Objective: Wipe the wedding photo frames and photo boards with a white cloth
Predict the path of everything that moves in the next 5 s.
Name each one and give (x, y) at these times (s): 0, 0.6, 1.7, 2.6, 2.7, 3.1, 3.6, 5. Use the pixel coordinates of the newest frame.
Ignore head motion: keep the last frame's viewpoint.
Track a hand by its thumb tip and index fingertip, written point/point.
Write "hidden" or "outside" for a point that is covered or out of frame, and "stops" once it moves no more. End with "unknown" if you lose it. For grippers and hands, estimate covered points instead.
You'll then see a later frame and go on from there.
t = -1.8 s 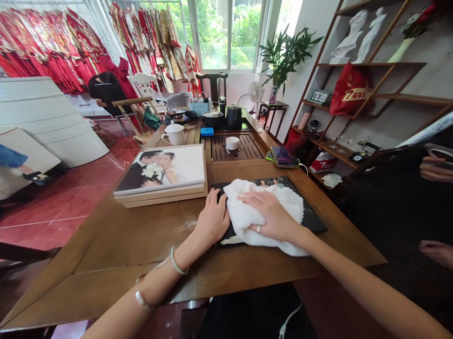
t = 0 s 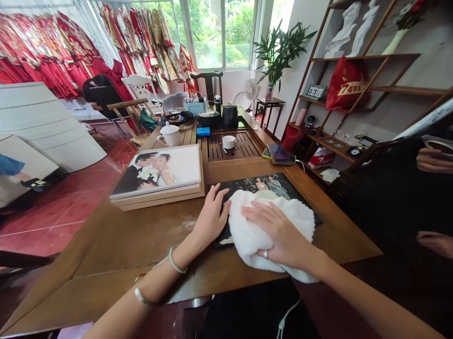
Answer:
white cloth: (270, 232) (279, 192) (286, 186) (294, 208) (287, 198) (272, 196) (290, 211) (267, 191)
right hand: (252, 248)/(239, 216) (259, 194)/(254, 175) (277, 190)/(270, 172) (281, 213)/(271, 192) (272, 200)/(266, 182) (254, 202)/(248, 183) (271, 212)/(266, 192) (248, 193)/(244, 176)

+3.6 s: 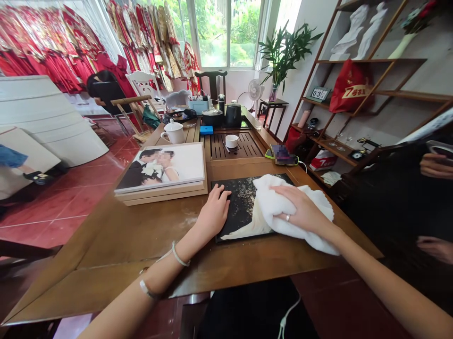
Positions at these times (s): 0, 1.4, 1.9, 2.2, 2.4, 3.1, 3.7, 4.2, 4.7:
white cloth: (292, 211) (269, 190) (272, 223) (274, 219) (270, 201) (269, 221) (260, 199) (249, 203) (264, 233)
left hand: (227, 201)/(231, 195) (227, 200)/(231, 195) (226, 201)/(231, 195) (227, 201)/(231, 195) (227, 201)/(230, 195) (225, 202)/(230, 196) (223, 194)/(226, 183) (227, 191)/(223, 178) (225, 195)/(226, 186)
right hand: (273, 211)/(268, 191) (250, 192)/(246, 175) (260, 237)/(247, 213) (263, 232)/(250, 209) (253, 209)/(244, 190) (255, 235)/(243, 213) (241, 204)/(235, 186) (224, 213)/(219, 200) (250, 254)/(236, 228)

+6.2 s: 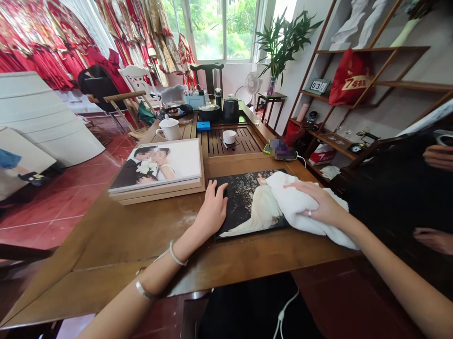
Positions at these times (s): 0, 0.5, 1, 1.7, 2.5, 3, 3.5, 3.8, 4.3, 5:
white cloth: (306, 206) (285, 180) (298, 216) (276, 188) (276, 188) (265, 206) (276, 201) (259, 187) (268, 227) (251, 209)
left hand: (224, 198)/(227, 186) (224, 198)/(227, 186) (225, 198)/(227, 185) (224, 198)/(225, 186) (225, 198)/(227, 186) (225, 199)/(226, 186) (225, 198)/(225, 186) (221, 196)/(225, 185) (223, 191)/(224, 182) (222, 186)/(220, 176)
right hand: (295, 208)/(285, 189) (272, 182)/(267, 167) (289, 224)/(275, 204) (259, 192)/(253, 176) (259, 189)/(253, 173) (253, 216)/(240, 196) (259, 206)/(249, 188) (240, 192)/(234, 176) (255, 241)/(238, 215) (229, 219)/(220, 199)

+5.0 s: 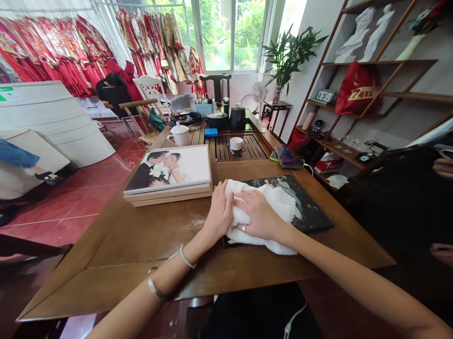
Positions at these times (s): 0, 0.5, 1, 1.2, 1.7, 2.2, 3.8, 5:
white cloth: (260, 215) (313, 248) (342, 232) (342, 231) (345, 234) (345, 234) (362, 217) (315, 212)
dark bridal photo board with white back: (273, 209) (272, 209) (268, 215) (268, 220) (229, 220) (292, 169) hidden (269, 214)
left hand: (231, 192)/(228, 181) (227, 190)/(226, 182) (224, 205)/(216, 194) (243, 214)/(237, 212) (201, 178)/(196, 168) (240, 160)/(229, 151) unknown
right hand: (236, 224)/(228, 204) (302, 258)/(287, 233) (319, 216)/(317, 200) (320, 218)/(317, 200) (279, 260)/(285, 202) (277, 212)/(285, 184) (365, 223)/(366, 206) (297, 214)/(299, 199)

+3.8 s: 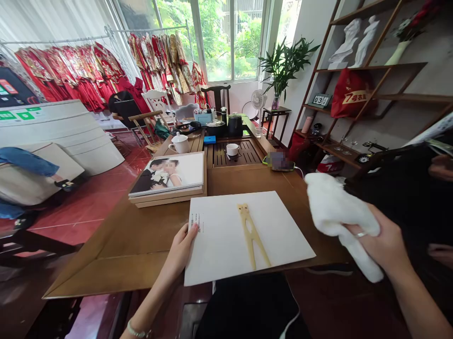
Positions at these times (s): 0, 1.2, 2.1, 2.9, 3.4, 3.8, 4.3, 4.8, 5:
white cloth: (340, 215) (298, 211) (308, 225) (293, 212) (295, 208) (275, 201) (295, 227) (260, 196) (255, 209)
right hand: (342, 220)/(343, 205) (282, 213)/(285, 199) (295, 225)/(285, 207) (279, 214)/(270, 198) (279, 202)/(274, 190) (263, 201)/(255, 188) (280, 224)/(270, 208) (244, 197)/(239, 185) (245, 217)/(233, 203)

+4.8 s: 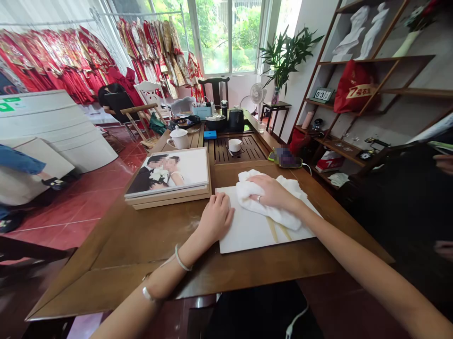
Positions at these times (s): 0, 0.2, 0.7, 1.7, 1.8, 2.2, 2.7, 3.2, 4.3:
white cloth: (270, 196) (267, 210) (278, 219) (259, 204) (250, 198) (261, 228) (297, 225) (297, 191) (301, 196)
left hand: (232, 208)/(230, 202) (229, 206)/(231, 202) (229, 207)/(232, 201) (235, 203)/(228, 187) (235, 202)/(225, 186) (233, 201)/(229, 189) (237, 213)/(231, 196) stops
right hand: (252, 196)/(246, 184) (255, 219)/(242, 203) (261, 219)/(251, 203) (240, 209)/(230, 195) (234, 204)/(224, 192) (243, 244)/(229, 226) (284, 229)/(268, 213) (281, 186)/(276, 173) (288, 194)/(281, 181)

